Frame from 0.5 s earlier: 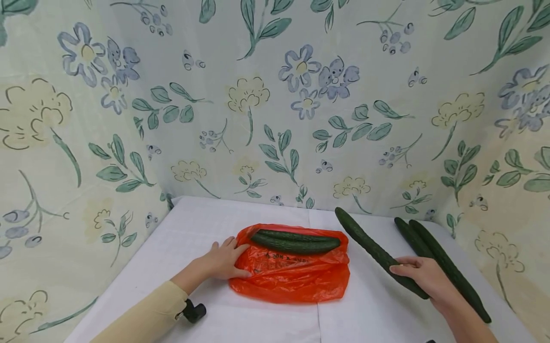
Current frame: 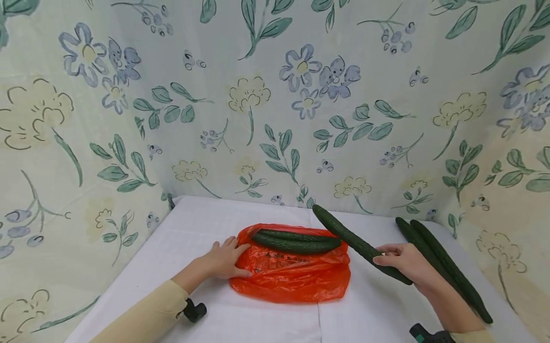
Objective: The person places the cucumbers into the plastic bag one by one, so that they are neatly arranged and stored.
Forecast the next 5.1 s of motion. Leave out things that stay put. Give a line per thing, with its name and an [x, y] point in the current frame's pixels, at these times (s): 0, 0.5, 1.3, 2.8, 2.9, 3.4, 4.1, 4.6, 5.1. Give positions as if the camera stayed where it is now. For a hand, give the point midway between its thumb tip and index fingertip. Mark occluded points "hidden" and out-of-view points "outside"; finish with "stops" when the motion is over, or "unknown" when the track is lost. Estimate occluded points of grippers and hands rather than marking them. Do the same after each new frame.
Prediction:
thick green cucumber: [358, 245] [341, 241] [312, 247] [291, 254] stops
right hand: [379, 256] [362, 252] [336, 257] [312, 260] [313, 260] [330, 268] [338, 268] [344, 270] [345, 272]

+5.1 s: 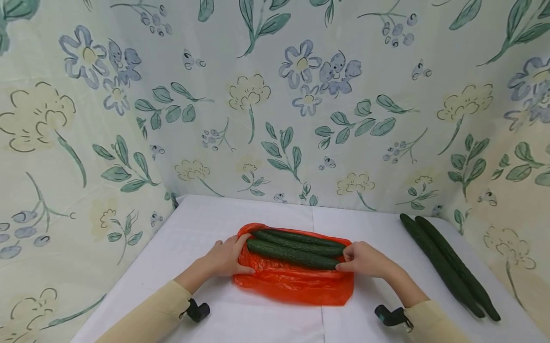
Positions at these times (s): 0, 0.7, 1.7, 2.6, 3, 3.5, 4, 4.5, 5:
right hand: [347, 269] [346, 267] [347, 273] [340, 257] [345, 254] [346, 252] [346, 251] [350, 250] [344, 252]

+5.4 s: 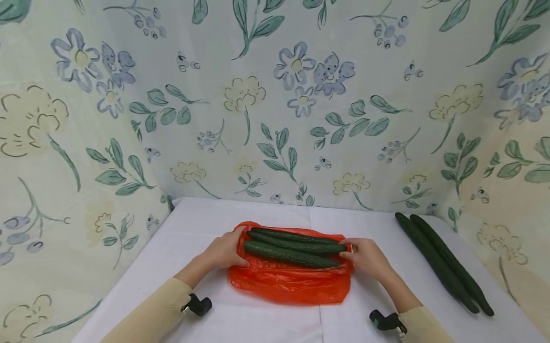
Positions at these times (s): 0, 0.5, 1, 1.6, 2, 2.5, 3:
long curved green cucumber: [436, 262] [436, 262] [436, 262] [436, 262] [436, 262] [436, 262] [421, 246]
right hand: [344, 252] [344, 249] [342, 248] [347, 248] [362, 247] [400, 245] [432, 248]

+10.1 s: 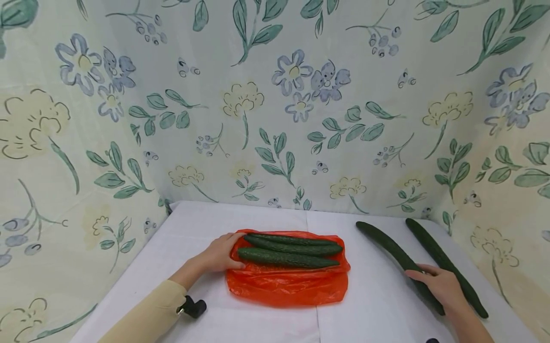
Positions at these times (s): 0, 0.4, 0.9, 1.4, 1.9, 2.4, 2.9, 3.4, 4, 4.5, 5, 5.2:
long curved green cucumber: [403, 260] [399, 255] [392, 250] [380, 242] [362, 234] [339, 230] [319, 229] [306, 235] [301, 242] stops
right hand: [418, 269] [413, 263] [406, 255] [393, 249] [375, 243] [353, 237] [334, 237] [321, 240] [316, 245] [316, 249] stops

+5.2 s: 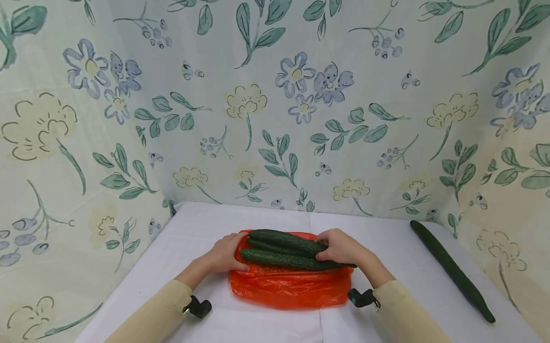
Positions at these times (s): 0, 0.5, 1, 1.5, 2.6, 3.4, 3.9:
right hand: [318, 253] [319, 245] [319, 238] [319, 239] [316, 241] [314, 241] [310, 237]

